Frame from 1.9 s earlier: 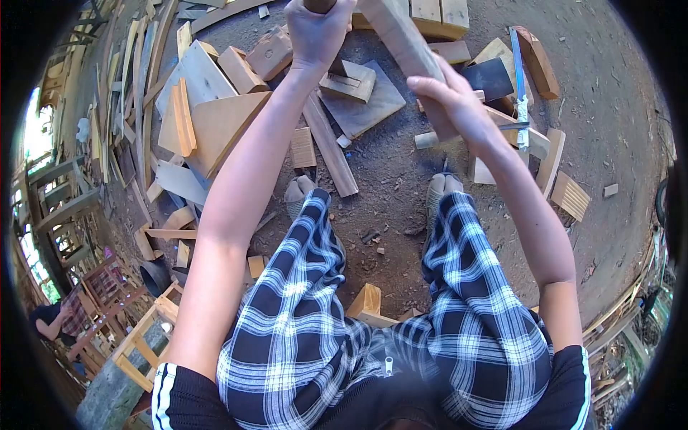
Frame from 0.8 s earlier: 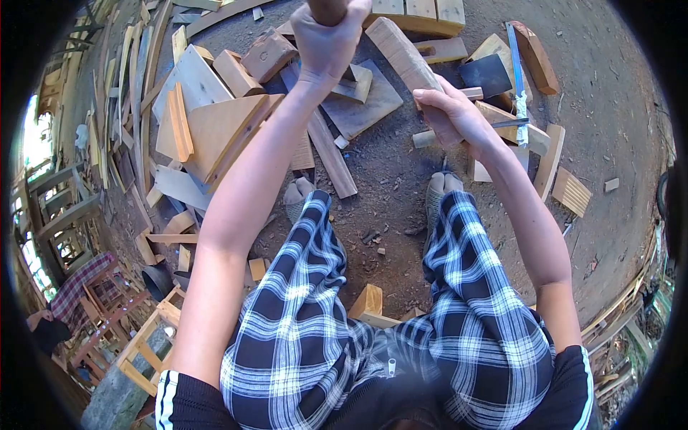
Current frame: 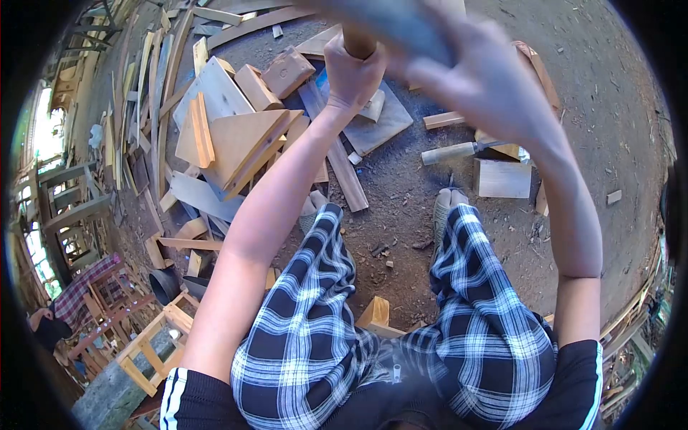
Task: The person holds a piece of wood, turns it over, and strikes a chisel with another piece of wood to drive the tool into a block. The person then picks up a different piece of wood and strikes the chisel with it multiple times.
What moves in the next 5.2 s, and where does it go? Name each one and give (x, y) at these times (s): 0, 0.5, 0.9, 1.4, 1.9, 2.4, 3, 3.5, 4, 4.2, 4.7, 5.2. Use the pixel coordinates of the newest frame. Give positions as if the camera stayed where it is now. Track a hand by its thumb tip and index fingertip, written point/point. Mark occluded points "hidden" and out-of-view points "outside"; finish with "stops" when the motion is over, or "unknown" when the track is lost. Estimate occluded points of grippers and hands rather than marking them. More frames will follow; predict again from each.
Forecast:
thick wooden striking stick: (382, 21) (387, 34) (414, 81) (417, 106) (422, 115) (469, 87) (495, 74) (473, 79) (468, 83) (464, 86) (467, 90) (468, 92)
wide chisel with dark handle: (359, 52) (352, 54) (310, 65) (314, 92) (316, 115) (319, 139) stops
narrow chisel with pale handle: (471, 148) (471, 148) (471, 148) (471, 148) (471, 148) (455, 152) (403, 61) (244, 67) (277, 81) (292, 61) (319, 58) (319, 59)
left hand: (389, 40)/(378, 43) (377, 38)/(373, 40) (298, 23)/(292, 40) (328, 52)/(323, 60) (336, 97)/(307, 66) (445, 170)/(452, 143) (317, 92)/(338, 62) (202, 94)/(233, 57) (241, 43)/(258, 46) (259, 15)/(269, 33) (298, 16)/(301, 28) (308, 19)/(298, 23)
right hand: (399, 62)/outside (403, 87)/(405, 9) (416, 109)/(427, 74) (414, 129)/(423, 105) (422, 139)/(435, 115) (458, 111)/(473, 87) (484, 106)/(500, 83) (461, 106)/(476, 86) (457, 109)/(473, 90) (455, 111)/(471, 92) (458, 115)/(474, 98) (458, 117)/(474, 99)

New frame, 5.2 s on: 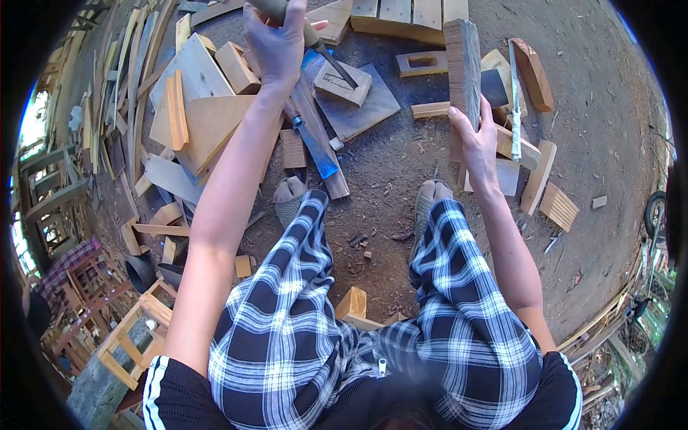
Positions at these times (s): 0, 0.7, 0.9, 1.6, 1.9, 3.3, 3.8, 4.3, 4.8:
thick wooden striking stick: (463, 84) (460, 85) (458, 85) (455, 86) (436, 74) (351, 24) (410, 49) (403, 50) (396, 48)
narrow chisel with pale handle: (305, 32) (305, 38) (307, 39) (311, 40) (319, 44) hidden (281, 56) (298, 48) (309, 47)
left hand: outside outside/(294, 4) outside/(296, 1) outside outside/(323, 16) (373, 35)/(358, 27) (240, 12)/(255, 36) outside/(285, 24) outside/(307, 24)
right hand: (451, 109)/(469, 91) (450, 111)/(466, 94) (449, 112)/(463, 94) (447, 113)/(461, 96) (434, 98)/(450, 74) (403, 94)/outside (415, 89)/(428, 36) (410, 100)/(426, 46) (409, 97)/(424, 44)

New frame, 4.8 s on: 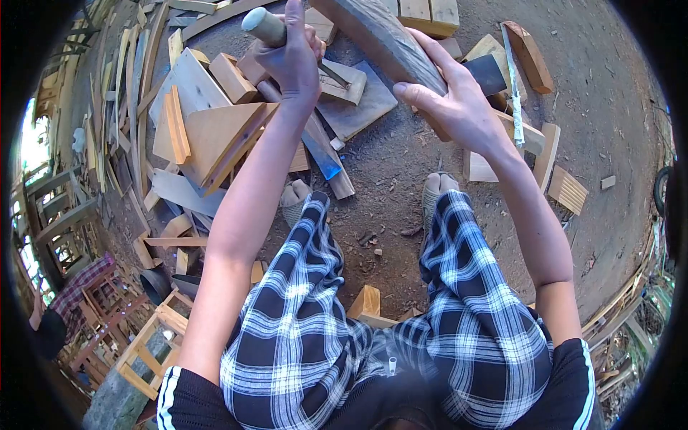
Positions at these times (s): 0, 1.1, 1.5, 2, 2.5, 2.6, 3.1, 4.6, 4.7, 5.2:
thick wooden striking stick: (382, 43) (433, 18) (352, 3) (307, 24) (413, 26) (419, 32) (406, 46) (403, 48) (409, 36) (375, 20)
narrow chisel with pale handle: (296, 52) (309, 52) (303, 51) (317, 61) (291, 57) (281, 59) (289, 55) (302, 55) (308, 56) (308, 57)
left hand: (289, 5)/(291, 29) (321, 7)/(315, 25) (317, 34)/(315, 31) (351, 36)/(337, 33) (277, 14)/(276, 33) (253, 14)/(257, 35) (272, 10)/(276, 33) (301, 11)/(298, 30) (316, 15)/(309, 32) (333, 37)/(325, 38)
right hand: (399, 91)/(410, 35) (372, 2)/outside (355, 50)/outside (373, 70)/outside (408, 48)/outside (412, 47)/(408, 0) (405, 70)/(408, 22) (407, 80)/(420, 24) (432, 55)/(413, 8) (381, 51)/outside

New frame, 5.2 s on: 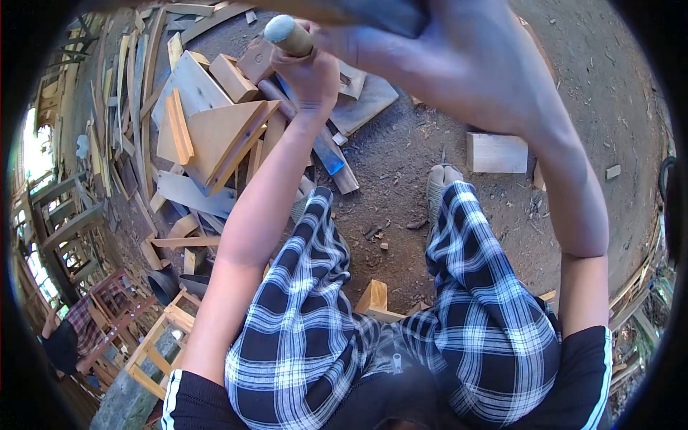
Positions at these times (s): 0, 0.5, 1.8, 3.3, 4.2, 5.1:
thick wooden striking stick: (360, 11) (288, 38) hidden (356, 21) (383, 49) (388, 26)
narrow chisel with pale handle: (305, 54) hidden (287, 58) (296, 44) (285, 60) (306, 60)
left hand: (328, 33)/(320, 35) (301, 32)/(297, 36) (273, 11)/(277, 36) (341, 33)/(326, 38) (269, 15)/(271, 37) (324, 24)/(324, 41)
right hand: (367, 40)/outside (366, 83)/outside unknown

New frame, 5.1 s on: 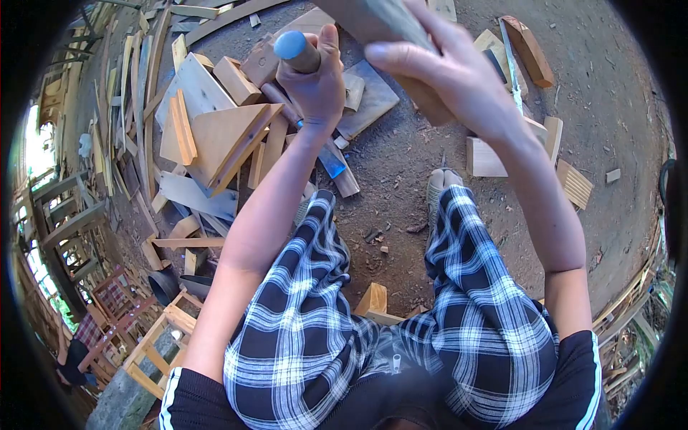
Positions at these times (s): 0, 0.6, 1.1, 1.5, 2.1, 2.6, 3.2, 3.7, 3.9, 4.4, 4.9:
thick wooden striking stick: (389, 32) (284, 47) (395, 41) (395, 45) (392, 37) (266, 24) (282, 52) (370, 47) (370, 47) (372, 52) (372, 38)
narrow chisel with pale handle: (310, 64) (283, 72) (268, 78) (280, 68) (302, 59) hidden hidden (273, 75) (266, 72) (279, 71) (291, 69)
left hand: (327, 30)/(327, 47) (307, 46)/(307, 44) (220, 47)/(235, 64) (249, 27)/(258, 49) (308, 22)/(303, 37) (342, 48)/(329, 46) (317, 34)/(295, 36) (232, 42)/(245, 59) (220, 38)/(236, 58) (245, 32)/(253, 54) (293, 27)/(293, 42)
right hand: (379, 57)/(378, 1) (347, 83)/(308, 4) (391, 72)/(401, 24) (391, 81)/(402, 30) (385, 53)/(395, 6) (350, 75)/outside (335, 96)/(315, 13) (379, 78)/(388, 23) (381, 92)/(393, 30) (384, 95)/(397, 36) (373, 76)/(384, 7)

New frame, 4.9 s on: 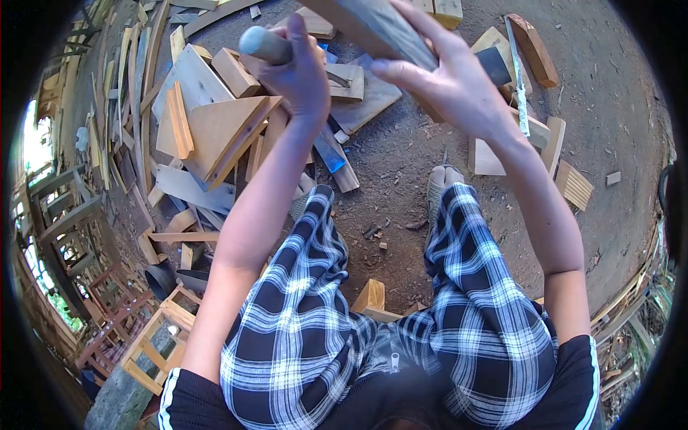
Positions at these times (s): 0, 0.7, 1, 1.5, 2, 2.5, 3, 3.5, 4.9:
thick wooden striking stick: (378, 30) (279, 42) (284, 56) (367, 35) (369, 41) (283, 30) (355, 20) (390, 32) (387, 59)
narrow chisel with pale handle: (292, 60) (316, 77) (297, 71) (271, 64) (283, 58) (291, 52) (299, 46) (286, 45) (289, 43)
left hand: (296, 18)/(295, 33) (344, 40)/(324, 36) (315, 37)/(292, 37) (230, 27)/(241, 46) (253, 16)/(261, 37) (350, 25)/(329, 24) (317, 20)/(304, 24) (276, 1)/(282, 27) outside/(295, 17)
right hand: (379, 70)/outside (345, 103)/(313, 14) (345, 93)/(304, 11) (384, 81)/(389, 12) (392, 88)/(395, 23) (350, 48)/outside (357, 56)/outside (400, 75)/(407, 22) (399, 96)/(408, 51)

